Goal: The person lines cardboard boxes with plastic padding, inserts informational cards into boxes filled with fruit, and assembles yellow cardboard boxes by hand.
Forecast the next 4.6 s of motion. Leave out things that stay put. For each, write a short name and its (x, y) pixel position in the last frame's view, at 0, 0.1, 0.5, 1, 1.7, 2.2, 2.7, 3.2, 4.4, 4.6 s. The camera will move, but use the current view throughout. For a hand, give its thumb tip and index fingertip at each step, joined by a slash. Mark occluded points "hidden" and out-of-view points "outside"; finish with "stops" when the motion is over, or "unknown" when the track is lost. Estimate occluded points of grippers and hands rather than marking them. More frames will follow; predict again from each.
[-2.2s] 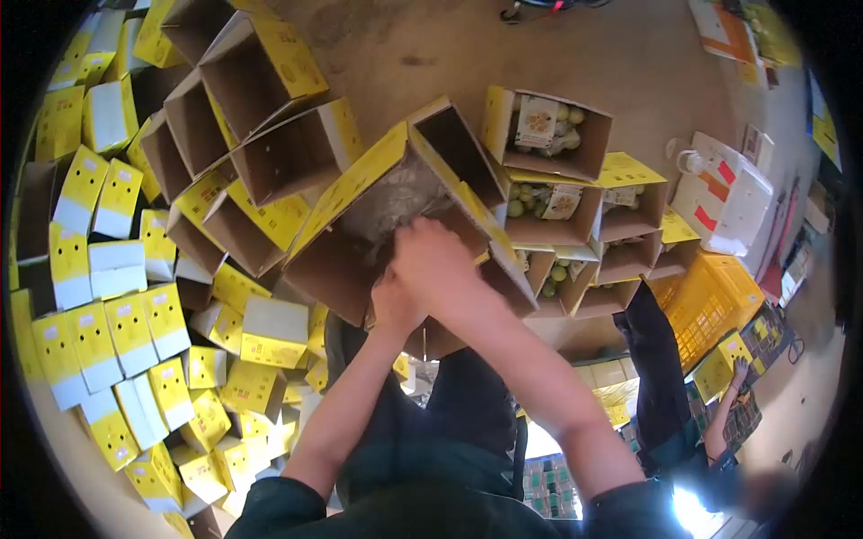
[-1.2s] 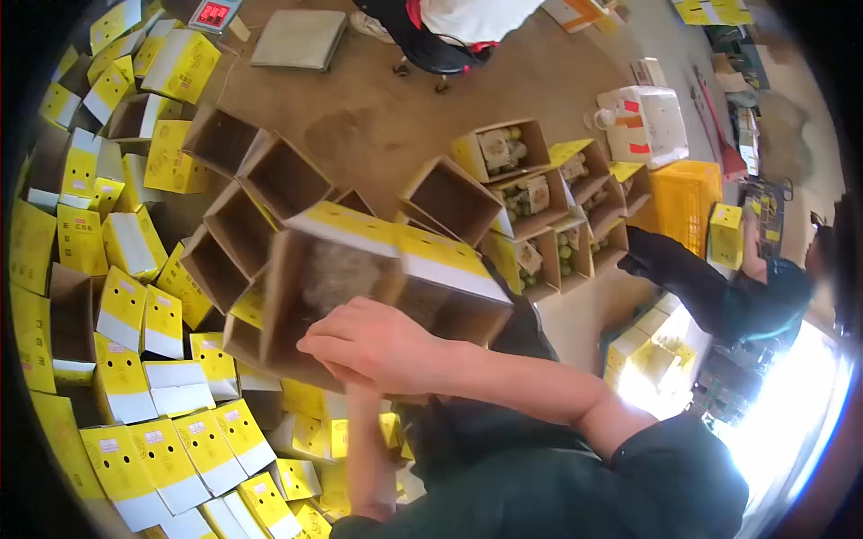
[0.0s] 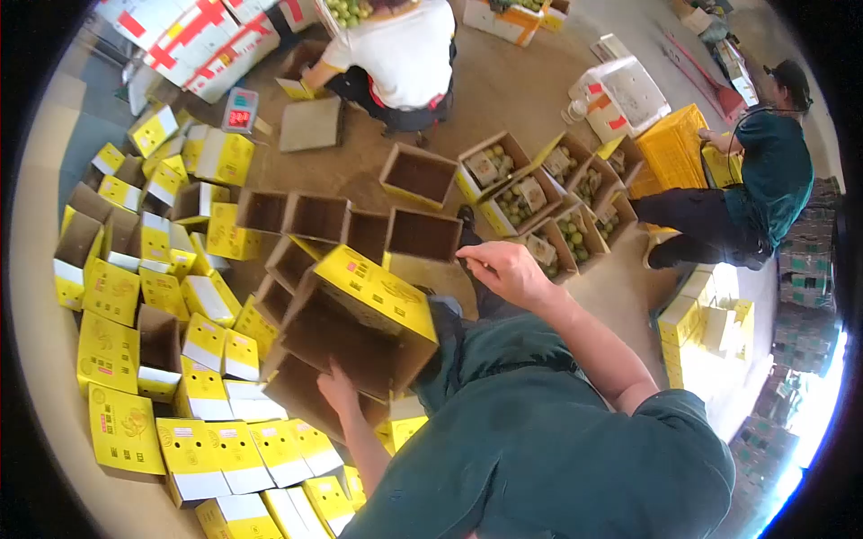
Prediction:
pair of open yellow cardboard boxes: (351, 344) (356, 345) (326, 345) (363, 317) (406, 296) (473, 243) (427, 235) (413, 237) (460, 207) (454, 183)
yellow box of fruit with card: (492, 166) (492, 166) (492, 166) (492, 166) (492, 166) (492, 166) (492, 166) (493, 165) (635, 302) (617, 285)
yellow box of fruit with card: (522, 203) (522, 203) (522, 203) (522, 203) (522, 203) (522, 203) (522, 203) (525, 207) (664, 331) (643, 309)
left hand: (333, 358)/(337, 371) (340, 364)/(344, 372) (316, 367)/(320, 370) (345, 337)/(345, 343) (396, 325)/(391, 331) (461, 267)/(443, 269) (411, 238)/(396, 241) (399, 231)/(389, 241) (450, 198)/(437, 198) (453, 195)/(438, 190)
right hand: (472, 265)/(463, 256) (472, 266)/(463, 256) (459, 301)/(449, 289) (549, 299)/(546, 297) (598, 300)/(597, 300) (590, 308)/(587, 309) (527, 208)/(528, 213) (509, 185)/(508, 186) (646, 322)/(644, 327) (628, 299)/(628, 302)

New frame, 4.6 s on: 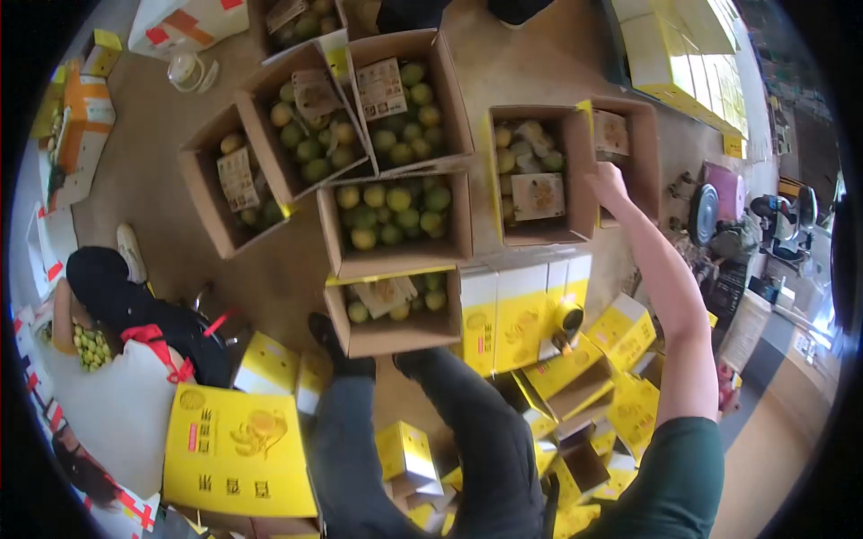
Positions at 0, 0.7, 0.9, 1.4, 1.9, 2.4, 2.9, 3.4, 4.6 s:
pair of open yellow cardboard boxes: (243, 461) (297, 467) (299, 468) (282, 451) (308, 464) (310, 463) (304, 460) (295, 470) outside
yellow box of fruit with card: (539, 175) (500, 163) stops
yellow box of fruit with card: (623, 162) (576, 143) stops
yellow box of fruit with card: (395, 310) (395, 310) (395, 310) (395, 296) (327, 319) (327, 319) (318, 343) (309, 326) (141, 525)
yellow box of fruit without card: (395, 220) (395, 220) (395, 220) (395, 220) (395, 220) (387, 235) (343, 269) (370, 271) (358, 379)
left hand: (259, 508)/(253, 496) (294, 527)/(287, 518) (292, 524)/(285, 515) (268, 512)/(262, 506) (311, 525)/(307, 522) (312, 527)/(305, 520) (303, 528)/(295, 517) (295, 529)/(297, 524) outside
right hand: (581, 170)/(584, 168) (419, 312)/(413, 311) (405, 335)/(401, 319) (391, 341)/(381, 327) (357, 287)/(352, 266) (387, 285)/(380, 273) (322, 318)/(330, 278) (344, 305)/(351, 304) outside

